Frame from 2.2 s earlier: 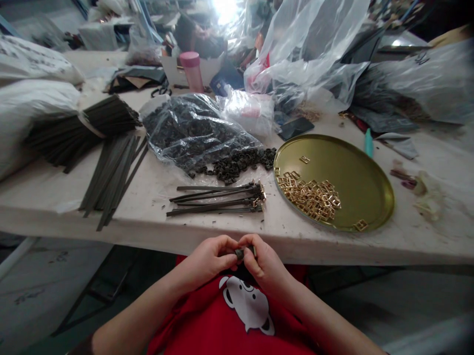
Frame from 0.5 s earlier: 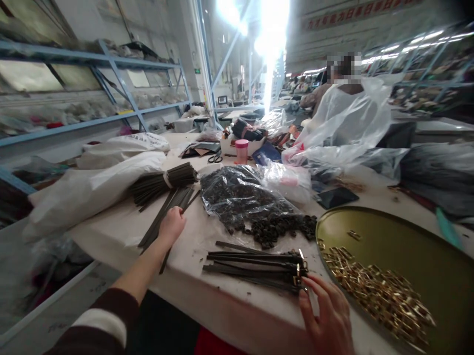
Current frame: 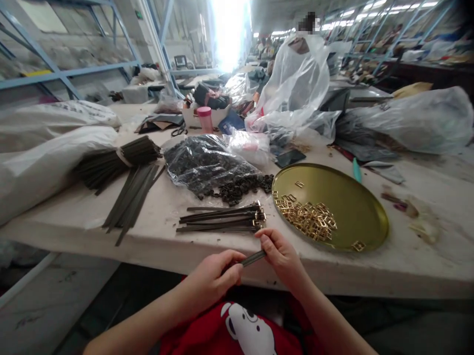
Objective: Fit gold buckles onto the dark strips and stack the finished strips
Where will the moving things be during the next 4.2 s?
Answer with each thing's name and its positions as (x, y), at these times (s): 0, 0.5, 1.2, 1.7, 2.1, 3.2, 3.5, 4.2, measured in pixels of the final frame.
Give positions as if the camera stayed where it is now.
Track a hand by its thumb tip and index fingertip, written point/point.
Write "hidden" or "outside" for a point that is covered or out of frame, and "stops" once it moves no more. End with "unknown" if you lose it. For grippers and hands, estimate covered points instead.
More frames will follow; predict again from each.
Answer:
dark strip: (243, 263) (237, 277) (230, 270) (229, 279) (225, 267) (223, 272) (225, 269) (225, 277)
left hand: (239, 267)/(247, 266) (254, 264)/(252, 260) (246, 254)/(243, 256) (248, 257)/(244, 260) (227, 270)/(223, 277) (241, 254)/(237, 256) (244, 249)/(239, 251) (243, 262)/(240, 267)
right hand: (260, 236)/(255, 238) (252, 230)/(246, 237) (245, 232)/(248, 240) (249, 245)/(242, 254) (265, 244)/(267, 251) (246, 239)/(249, 254) (246, 242)/(245, 249) (243, 261)/(243, 271)

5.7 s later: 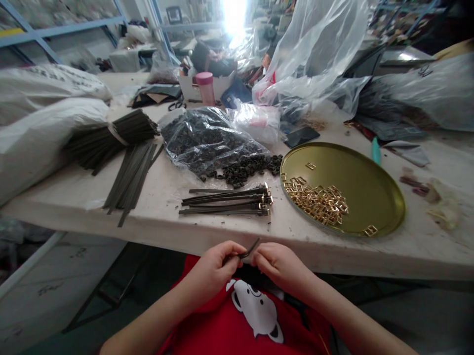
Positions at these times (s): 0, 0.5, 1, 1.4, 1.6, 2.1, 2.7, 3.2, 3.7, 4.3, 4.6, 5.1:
dark strip: (231, 262) (232, 262) (225, 234) (216, 218) (217, 217) (217, 227) (239, 235) (233, 228) (229, 228) (229, 229) (230, 230) (236, 237)
small dark keeper loop: hidden hidden hidden (256, 171) (256, 170) (258, 170) (263, 209) (251, 219) (244, 223) (247, 229) (250, 231) (253, 232)
left hand: (240, 259)/(247, 259) (244, 259)/(244, 262) (234, 225)/(231, 227) (225, 208)/(224, 210) (225, 207)/(224, 209) (230, 208)/(235, 211) (247, 226)/(252, 239) (247, 221)/(249, 229) (243, 226)/(243, 225) (249, 230)/(244, 233) (251, 232)/(246, 236) (250, 235)/(249, 240)
right hand: (256, 254)/(257, 268) (255, 243)/(258, 262) (265, 183)/(263, 192) (257, 173)/(257, 171) (256, 173)/(256, 171) (259, 172)/(258, 172) (264, 211)/(257, 206) (255, 218)/(253, 215) (248, 226)/(246, 223) (251, 229)/(248, 233) (254, 234)/(253, 238) (255, 234)/(257, 239)

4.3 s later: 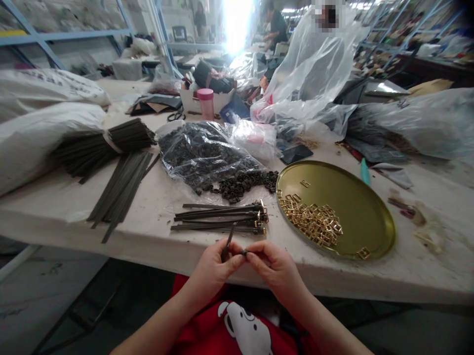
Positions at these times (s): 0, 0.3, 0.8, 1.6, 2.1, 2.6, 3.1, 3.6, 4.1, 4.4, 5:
dark strip: (225, 253) (226, 255) (232, 263) (233, 262) (233, 288) (233, 288) (238, 280) (248, 265) (240, 234) (243, 229) (245, 245)
small dark keeper loop: (244, 253) (247, 257) (250, 258) (252, 253) (250, 262) (245, 271) (247, 263) (259, 249) (241, 232) (244, 228) hidden
gold buckle: hidden hidden hidden hidden hidden hidden hidden hidden hidden (294, 192) (265, 243)
left hand: (246, 256)/(240, 259) (248, 259)/(243, 262) (247, 262)/(246, 266) (241, 261)/(242, 282) (243, 282)/(246, 302) (240, 290)/(239, 311) (250, 278)/(249, 299) (253, 267)/(248, 283) (245, 233)/(245, 241) (245, 229)/(246, 244) (261, 242)/(258, 250)
right hand: (248, 254)/(245, 258) (251, 259)/(249, 264) (252, 259)/(254, 265) (255, 252)/(256, 259) (251, 258)/(255, 269) (245, 267)/(242, 267) (251, 254)/(244, 258) (263, 247)/(259, 248) (269, 224)/(266, 226) (298, 193)/(300, 195) (269, 244)/(266, 242)

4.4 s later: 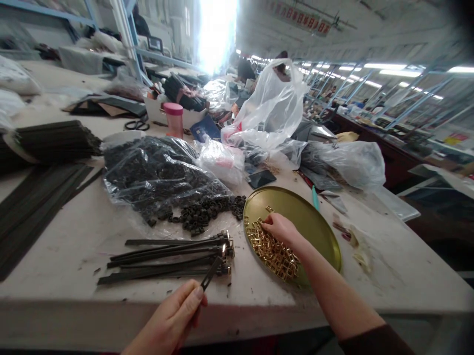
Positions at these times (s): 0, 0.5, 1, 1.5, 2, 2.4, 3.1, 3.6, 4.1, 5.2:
dark strip: (202, 287) (199, 327) (186, 337) (184, 336) (189, 342) (194, 351) (192, 335) (194, 348) outside outside
gold buckle: (261, 224) (228, 314) (211, 339) (209, 341) (212, 354) outside (214, 334) (214, 333) (229, 341) outside
left hand: (205, 290)/(205, 308) (222, 321)/(218, 329) (207, 330)/(202, 347) (205, 328)/(198, 347) (208, 338)/outside (212, 350)/outside (210, 335)/(210, 344) (213, 339)/(213, 339) outside outside
right hand: (265, 225)/(267, 227) (232, 317)/(229, 312) (217, 335)/(213, 342) (215, 334)/(214, 339) outside outside/(214, 353) (210, 343)/(213, 333) (215, 343)/(208, 317) (229, 351)/(224, 309) (198, 352)/(200, 344)

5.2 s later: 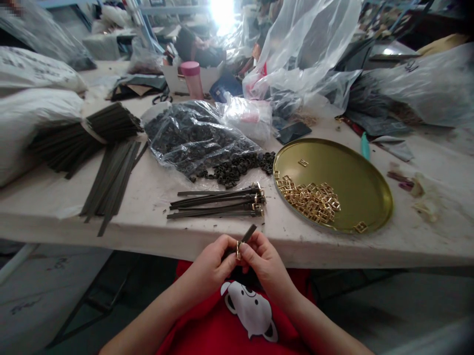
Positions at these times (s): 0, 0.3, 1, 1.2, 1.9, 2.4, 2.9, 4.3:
dark strip: (231, 251) (232, 256) (234, 266) (234, 264) (230, 250) (229, 255) (225, 253) (232, 272)
gold buckle: (239, 250) (240, 254) (242, 262) (243, 262) (240, 247) (239, 254) (232, 252) (245, 267)
left hand: (242, 252)/(242, 256) (244, 254)/(242, 261) (247, 264)/(239, 272) (246, 261)/(240, 269) (241, 249)/(240, 253) (242, 256)/(237, 259) (237, 251)/(229, 256) (246, 271)/(242, 275)
right hand: (240, 244)/(241, 244) (241, 248)/(243, 249) (246, 256)/(250, 259) (245, 253)/(248, 257) (242, 242)/(243, 244) (241, 250)/(245, 251) (241, 254)/(231, 253) (246, 274)/(251, 275)

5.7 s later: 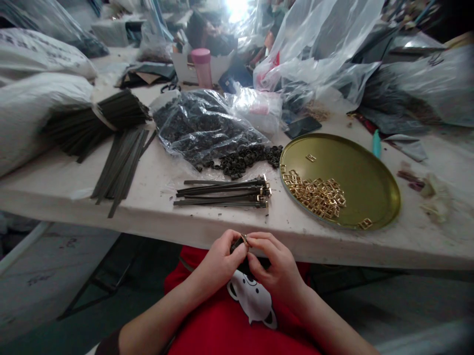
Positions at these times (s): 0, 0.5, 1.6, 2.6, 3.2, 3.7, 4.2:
dark strip: (235, 247) (238, 256) (217, 204) (234, 212) hidden hidden (237, 222)
gold buckle: (244, 241) (243, 245) (229, 198) hidden hidden hidden (244, 214)
small dark keeper loop: hidden hidden (237, 162) (247, 206) hidden hidden (241, 221)
left hand: (246, 244)/(246, 246) (243, 250)/(249, 228) (228, 197)/(230, 207) (240, 209)/(243, 213) unknown
right hand: (252, 251)/(245, 244) (251, 246)/(251, 253) (239, 165)/(238, 167) (245, 210)/(255, 208) unknown

